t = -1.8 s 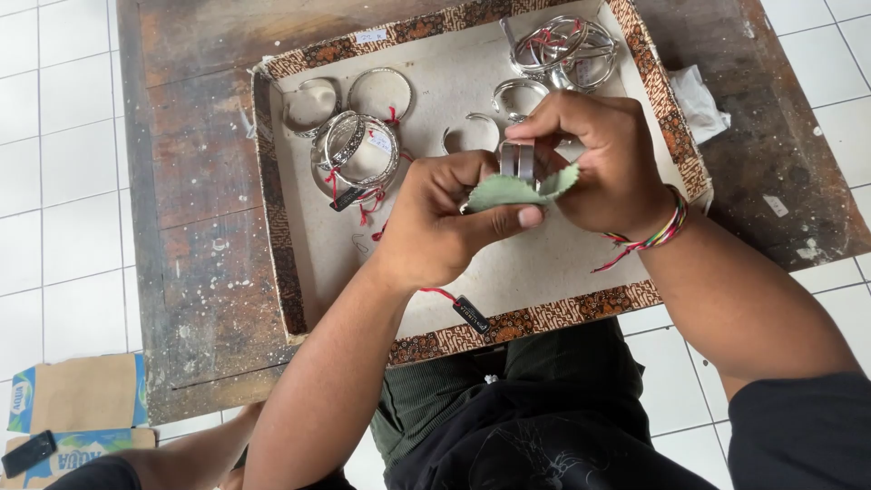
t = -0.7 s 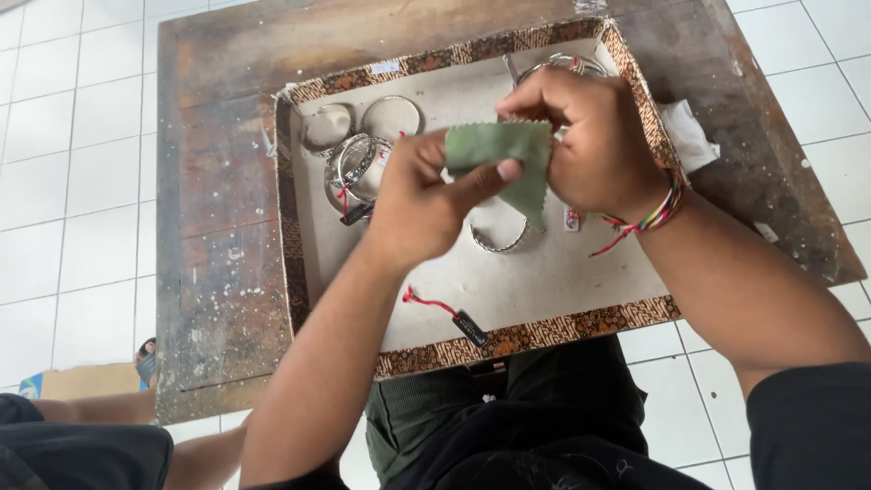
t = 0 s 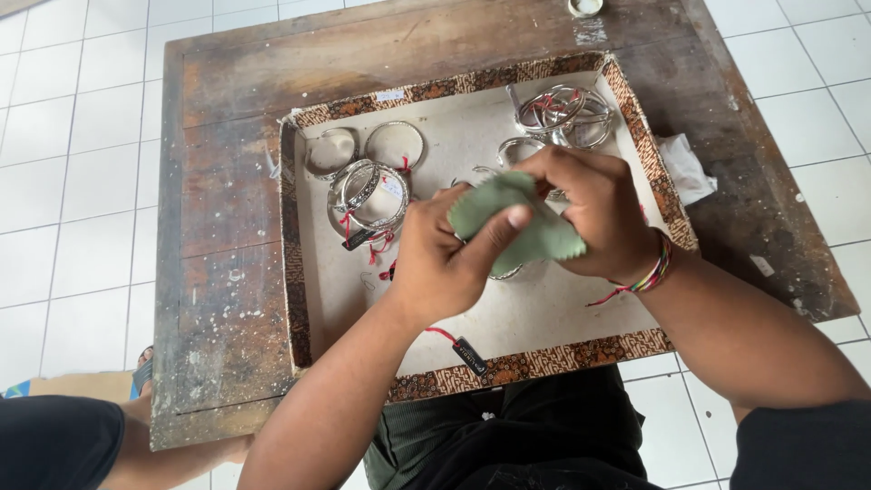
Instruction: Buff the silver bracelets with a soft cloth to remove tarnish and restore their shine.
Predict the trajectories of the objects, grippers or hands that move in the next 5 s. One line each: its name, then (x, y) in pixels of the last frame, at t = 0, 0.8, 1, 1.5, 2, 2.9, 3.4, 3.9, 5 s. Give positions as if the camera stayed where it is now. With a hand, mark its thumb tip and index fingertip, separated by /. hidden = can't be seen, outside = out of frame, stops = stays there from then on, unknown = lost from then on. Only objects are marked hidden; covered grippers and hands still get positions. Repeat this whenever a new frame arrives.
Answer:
green polishing cloth: (514, 222) (520, 219) (519, 229) (518, 219) (517, 227) (519, 216) (509, 211) (483, 169) (484, 200)
wide slotted silver cuff bracelet: hidden hidden hidden hidden hidden hidden hidden (548, 184) (516, 201)
left hand: (519, 215)/(499, 240) (524, 231)/(506, 244) (529, 242)/(516, 246) (515, 221)/(502, 248) (518, 216)/(507, 250) (517, 211)/(507, 244) (512, 193)/(514, 233) (470, 167)/(480, 192) (470, 202)/(464, 210)
right hand: (498, 214)/(509, 186) (499, 226)/(502, 168) (504, 206)/(503, 178) (501, 215)/(512, 191) (501, 212)/(507, 194) (502, 207)/(511, 190) (520, 195)/(509, 188) (524, 148)/(524, 147) (544, 189)/(497, 166)

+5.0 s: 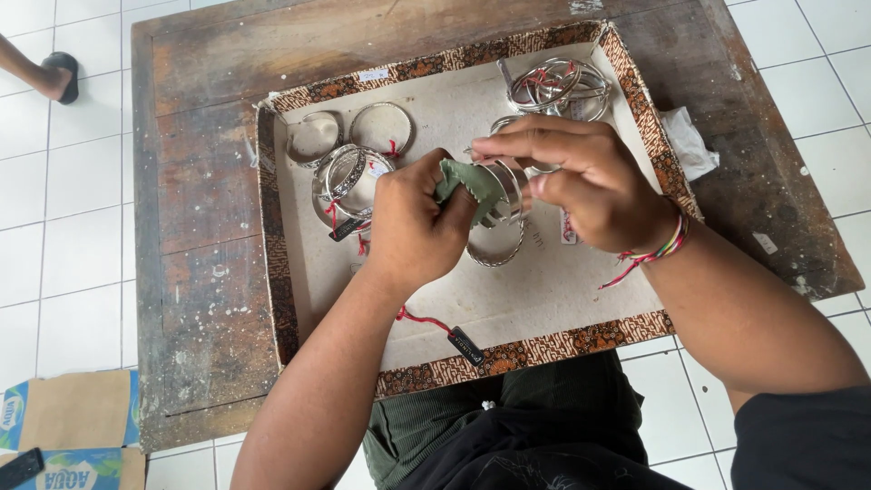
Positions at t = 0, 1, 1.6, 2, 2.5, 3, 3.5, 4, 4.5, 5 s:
green polishing cloth: (471, 188) (474, 190) (485, 206) (507, 198) (496, 212) (498, 204) (506, 211) (490, 203) (485, 199) (512, 198)
wide slotted silver cuff bracelet: (504, 188) (506, 197) (516, 191) (497, 209) (517, 194) (495, 214) (517, 203) (510, 225) (504, 227) (525, 232)
left hand: (457, 190)/(451, 199) (480, 168)/(447, 130) (491, 217)/(476, 128) (498, 185)/(466, 140) (513, 226)/(504, 196) (483, 180)/(482, 182) (512, 186)/(456, 145) (506, 205)/(430, 134) (506, 204)/(448, 142) (484, 177)/(489, 189)
right hand: (531, 175)/(482, 153) (506, 219)/(488, 166) (528, 225)/(501, 144) (498, 232)/(474, 181) (506, 251)/(526, 163) (490, 264)/(492, 183) (533, 218)/(507, 171) (524, 199)/(489, 191) (493, 204)/(484, 200) (519, 137)/(489, 203)

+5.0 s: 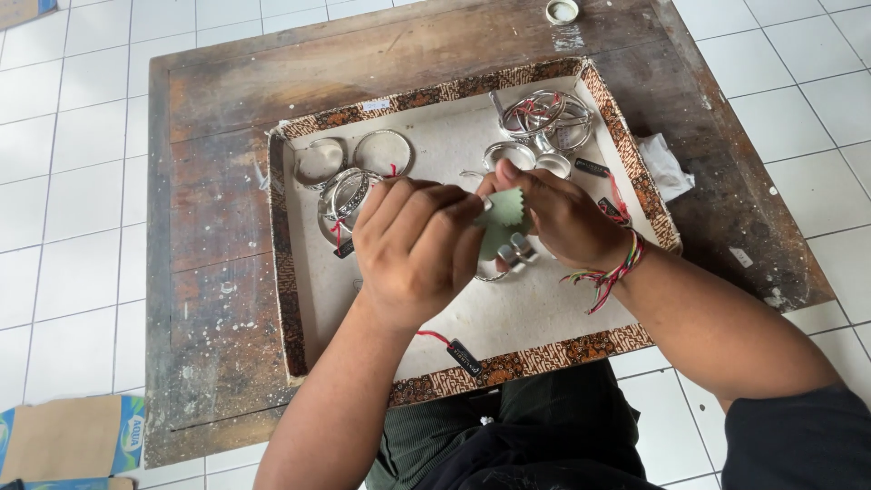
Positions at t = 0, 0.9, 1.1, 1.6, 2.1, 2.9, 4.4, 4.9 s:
green polishing cloth: (501, 218) (497, 203) (495, 202) (495, 200) (483, 206) (478, 203) (474, 216) (484, 211)
wide slotted silver cuff bracelet: (514, 249) (491, 227) (485, 236) (482, 237) (485, 231) (478, 223) (502, 223) (500, 221)
left hand: (475, 198)/(479, 209) (458, 195)/(475, 187) (461, 196)/(468, 192) (458, 200)/(467, 194) (454, 203)/(477, 184) (464, 195)/(472, 177) (452, 199)/(427, 215) (476, 205)/(471, 204)
right hand: (506, 162)/(480, 223) (499, 215)/(488, 221) (501, 221)/(484, 225) (501, 215)/(487, 219) (494, 205)/(478, 209) (493, 202)/(476, 202) (494, 196)/(494, 185) (493, 184)/(476, 181)

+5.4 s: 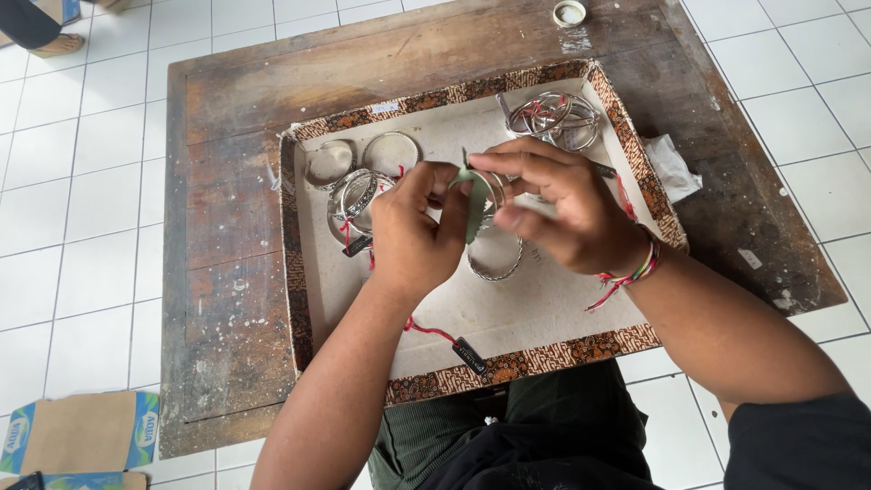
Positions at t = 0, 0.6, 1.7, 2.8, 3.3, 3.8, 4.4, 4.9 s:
green polishing cloth: (474, 200) (475, 211) (490, 205) (486, 208) (497, 184) (496, 179) (498, 191) (497, 191)
wide slotted silver cuff bracelet: (493, 199) (488, 209) (493, 228) (499, 211) (503, 225) stops
left hand: (458, 183)/(459, 188) (463, 184)/(471, 182) (463, 189)/(480, 188) (469, 188)/(480, 188) (491, 193)/(509, 200) (488, 195)/(501, 210) (472, 182)/(487, 188) (473, 192)/(491, 206)
right hand: (502, 212)/(477, 161) (487, 231)/(484, 180) (504, 213)/(478, 190) (504, 232)/(496, 156) (508, 226)/(490, 152) (505, 218)/(488, 149) (508, 223)/(492, 139) (500, 210)/(481, 149)

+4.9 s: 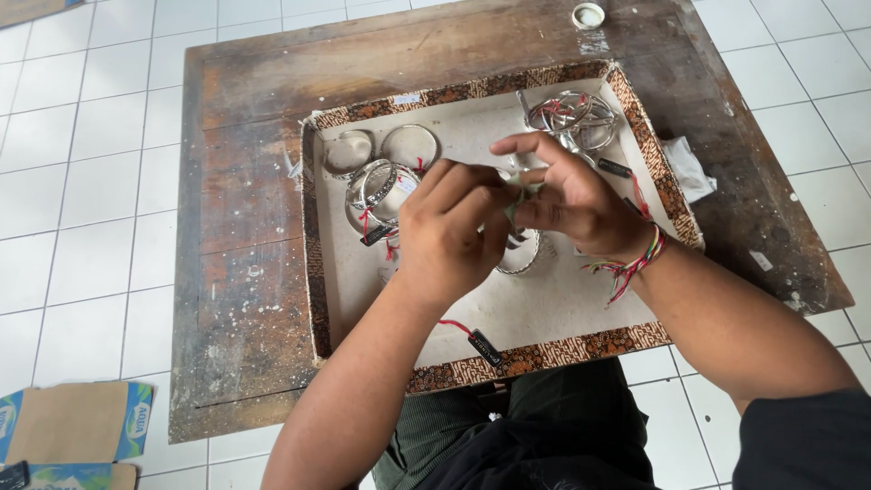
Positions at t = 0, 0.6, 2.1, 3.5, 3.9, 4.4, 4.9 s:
green polishing cloth: (517, 191) (506, 215) (495, 198) (518, 205) (516, 210) (514, 191) (490, 207)
wide slotted silver cuff bracelet: (516, 225) (515, 214) (514, 204) (515, 226) (508, 225) (494, 208) (504, 218)
left hand: (493, 190)/(510, 205) (496, 201)/(487, 201) (487, 189)/(499, 185) (501, 193)/(513, 201) (493, 194)/(499, 200) (479, 187)/(490, 186) (477, 215)/(480, 130)
right hand: (517, 210)/(498, 149) (529, 232)/(502, 142) (521, 208)/(493, 161) (505, 228)/(491, 156) (501, 224)/(485, 164) (498, 227)/(491, 148) (511, 206)/(485, 149)

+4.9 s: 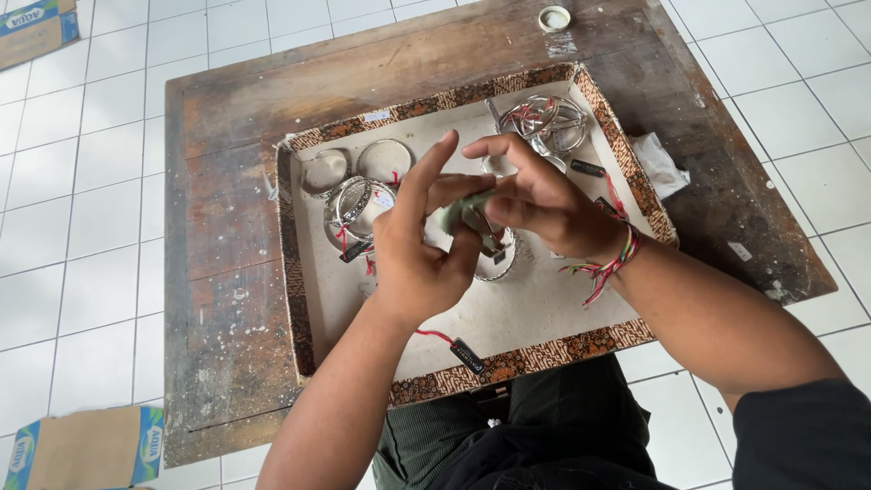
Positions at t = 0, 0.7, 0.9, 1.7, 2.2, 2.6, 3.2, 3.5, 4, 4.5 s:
green polishing cloth: (465, 214) (458, 211) (469, 193) (466, 188) (491, 199) (477, 189) (481, 208) (489, 192) (487, 209) (509, 193)
wide slotted silver cuff bracelet: (483, 223) (479, 208) (469, 223) (468, 193) (469, 184) (481, 178) (472, 193) (473, 186) (479, 194) (488, 179)
left hand: (456, 222)/(447, 141) (490, 246)/(429, 139) (444, 205)/(421, 131) (500, 269)/(418, 139) (451, 201)/(409, 145) (468, 202)/(439, 153) (433, 199)/(429, 149) (433, 202)/(416, 140) (467, 188)/(436, 153) (476, 200)/(449, 148)
right hand: (488, 212)/(462, 157) (476, 197)/(472, 149) (476, 234)/(478, 152) (465, 228)/(491, 141) (460, 224)/(477, 143) (475, 223)/(479, 145) (467, 237)/(468, 152) (472, 223)/(467, 151) (472, 232)/(474, 159) (480, 224)/(480, 143)

